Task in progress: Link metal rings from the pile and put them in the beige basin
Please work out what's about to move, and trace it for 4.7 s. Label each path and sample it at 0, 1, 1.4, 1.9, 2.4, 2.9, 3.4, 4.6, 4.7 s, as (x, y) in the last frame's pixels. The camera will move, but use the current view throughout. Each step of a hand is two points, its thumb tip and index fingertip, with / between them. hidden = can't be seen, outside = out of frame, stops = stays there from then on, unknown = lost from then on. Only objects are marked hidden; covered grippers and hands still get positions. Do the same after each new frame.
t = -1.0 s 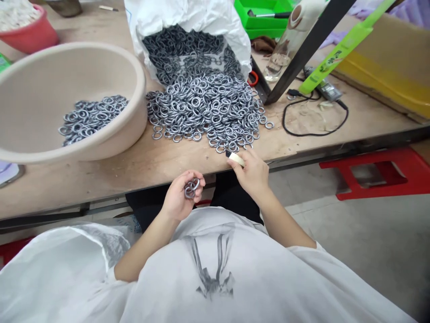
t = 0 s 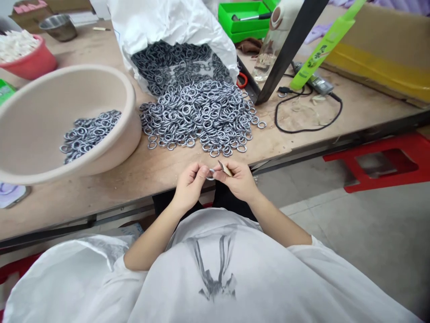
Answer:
small knife with cream handle: (225, 169) (215, 154) (209, 149) (204, 146) (194, 159) (194, 166) (192, 147) (187, 165) (188, 165)
handful of metal rings: (210, 174) (181, 180) (56, 140) hidden hidden hidden hidden hidden hidden
handful of metal rings: hidden hidden hidden (191, 155) (187, 164) (186, 161) (171, 162) (178, 158) (179, 158)
left hand: (208, 167)/(209, 176) (179, 164)/(185, 185) (81, 118)/(82, 128) (184, 149)/(195, 163) (189, 156)/(197, 165) (182, 155)/(187, 169) (169, 158)/(172, 161) (176, 148)/(180, 165) (177, 148)/(181, 165)
right hand: (210, 174)/(213, 175) (204, 156)/(209, 157) (207, 150)/(210, 150) (191, 148)/(194, 155) (186, 165)/(188, 160) (189, 169)/(198, 173) (193, 147)/(195, 147) (179, 170)/(190, 172) (179, 170)/(191, 173)

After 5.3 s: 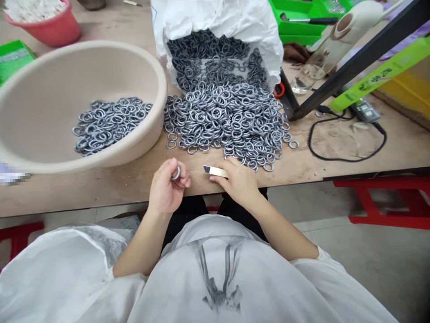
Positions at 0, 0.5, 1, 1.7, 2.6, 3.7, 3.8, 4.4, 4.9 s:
small knife with cream handle: (216, 171) (225, 167) (220, 176) (224, 158) (216, 148) (206, 182) (207, 182) (210, 145) (216, 161)
handful of metal rings: (176, 173) (213, 177) (203, 180) (210, 192) (188, 169) (197, 183) (197, 184) (171, 180) (193, 175)
left hand: (179, 158)/(174, 176) (214, 170)/(215, 179) (215, 173)/(211, 183) (211, 181)/(209, 193) (200, 161)/(199, 160) (197, 162)/(199, 181) (198, 164)/(199, 182) (172, 161)/(176, 167) (202, 167)/(203, 168)
right hand: (211, 176)/(215, 172) (211, 170)/(215, 169) (211, 180)/(210, 173) (219, 161)/(224, 173) (203, 147)/(208, 157) (201, 189)/(209, 191) (199, 190)/(211, 194) (208, 146)/(210, 146) (199, 167)/(208, 174)

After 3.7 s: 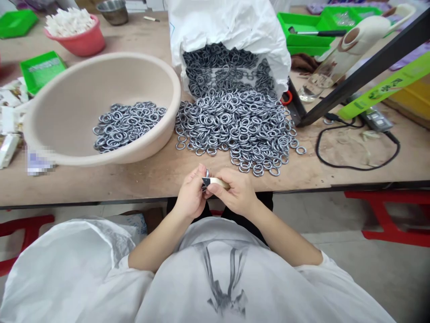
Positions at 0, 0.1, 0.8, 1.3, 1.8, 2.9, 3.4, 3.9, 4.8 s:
small knife with cream handle: (214, 181) (214, 181) (217, 147) (223, 162) (226, 166) (214, 180) (201, 155) (218, 162) (215, 180)
handful of metal rings: (205, 182) (205, 182) (180, 178) (201, 174) (204, 178) (204, 188) (175, 181) (201, 187) (203, 188)
left hand: (206, 161)/(206, 180) (207, 163)/(206, 181) (182, 160)/(185, 166) (210, 167)/(211, 169) (214, 172)/(213, 171) (210, 167)/(208, 182) (178, 167)/(179, 162) (206, 170)/(207, 180) (208, 167)/(206, 181)
right hand: (208, 187)/(216, 191) (207, 188)/(217, 194) (216, 148)/(217, 148) (207, 166)/(215, 174) (215, 167)/(217, 176) (207, 181)/(221, 188) (198, 160)/(201, 153) (206, 162)/(208, 169) (206, 186)/(223, 190)

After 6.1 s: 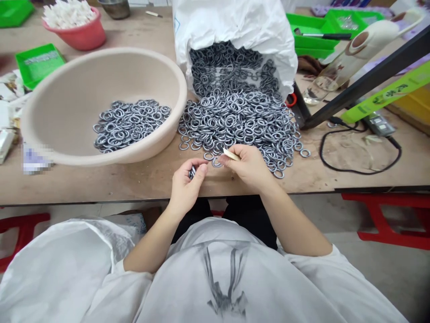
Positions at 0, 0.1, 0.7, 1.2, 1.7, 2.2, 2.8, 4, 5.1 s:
small knife with cream handle: (230, 154) (230, 160) (240, 161) (219, 182) (216, 158) (216, 159) (205, 159) (220, 175) (214, 166)
handful of metal rings: (193, 172) (200, 173) (216, 188) (203, 191) (192, 191) (187, 185) (184, 185) (208, 181) (194, 181)
left hand: (207, 166)/(206, 167) (212, 168)/(212, 171) (223, 174)/(217, 186) (212, 172)/(206, 183) (200, 180)/(201, 186) (193, 168)/(189, 174) (188, 161)/(185, 178) (214, 164)/(209, 177) (201, 166)/(202, 168)
right hand: (215, 158)/(223, 164) (215, 162)/(224, 169) (226, 165)/(226, 172) (212, 184)/(220, 190) (212, 162)/(215, 158) (220, 160)/(219, 158) (212, 159)/(209, 158) (216, 177)/(219, 185) (201, 167)/(202, 171)

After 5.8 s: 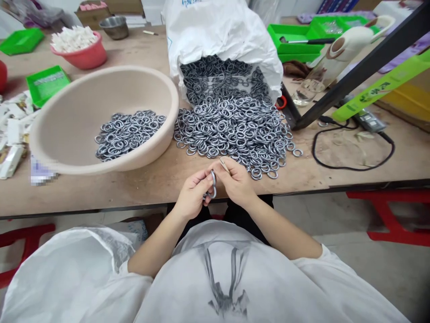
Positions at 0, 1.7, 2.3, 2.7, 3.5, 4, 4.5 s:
small knife with cream handle: (224, 167) (240, 169) (239, 171) (240, 170) (221, 179) (215, 190) (209, 181)
handful of metal rings: hidden hidden hidden (206, 184) (208, 186) (207, 186) (182, 178)
left hand: (215, 175)/(212, 181) (204, 113)/(196, 109) (200, 132)/(197, 124) (207, 179)/(203, 173) (210, 182)/(209, 197) (211, 182)/(207, 199) (187, 177)/(187, 168)
right hand: (214, 167)/(211, 175) (235, 170)/(236, 175) (233, 172)/(236, 177) (233, 171)/(235, 175) (213, 181)/(213, 181) (211, 188)/(222, 196) (210, 179)/(209, 179)

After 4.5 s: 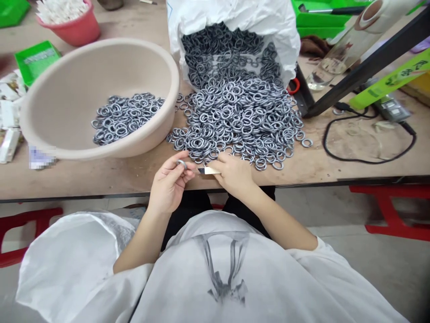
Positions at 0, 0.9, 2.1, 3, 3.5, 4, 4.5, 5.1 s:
small knife with cream handle: (210, 170) (225, 168) (213, 167) (225, 167) (225, 172) (213, 181) (218, 165) (222, 163)
handful of metal rings: (181, 166) (212, 175) (194, 177) (208, 172) (207, 177) (202, 180) (193, 180) hidden
left hand: (187, 166)/(187, 157) (216, 168)/(213, 181) (197, 171)/(197, 176) (205, 171)/(207, 176) (208, 172)/(208, 178) (207, 168)/(202, 180) (197, 171)/(195, 184) (196, 172)/(194, 174)
right hand: (211, 168)/(210, 169) (217, 170)/(214, 168) (213, 168)/(211, 165) (211, 166)/(213, 172) (211, 174)/(206, 174) (207, 186)/(214, 183) (211, 168)/(214, 165) (208, 167)/(211, 167)

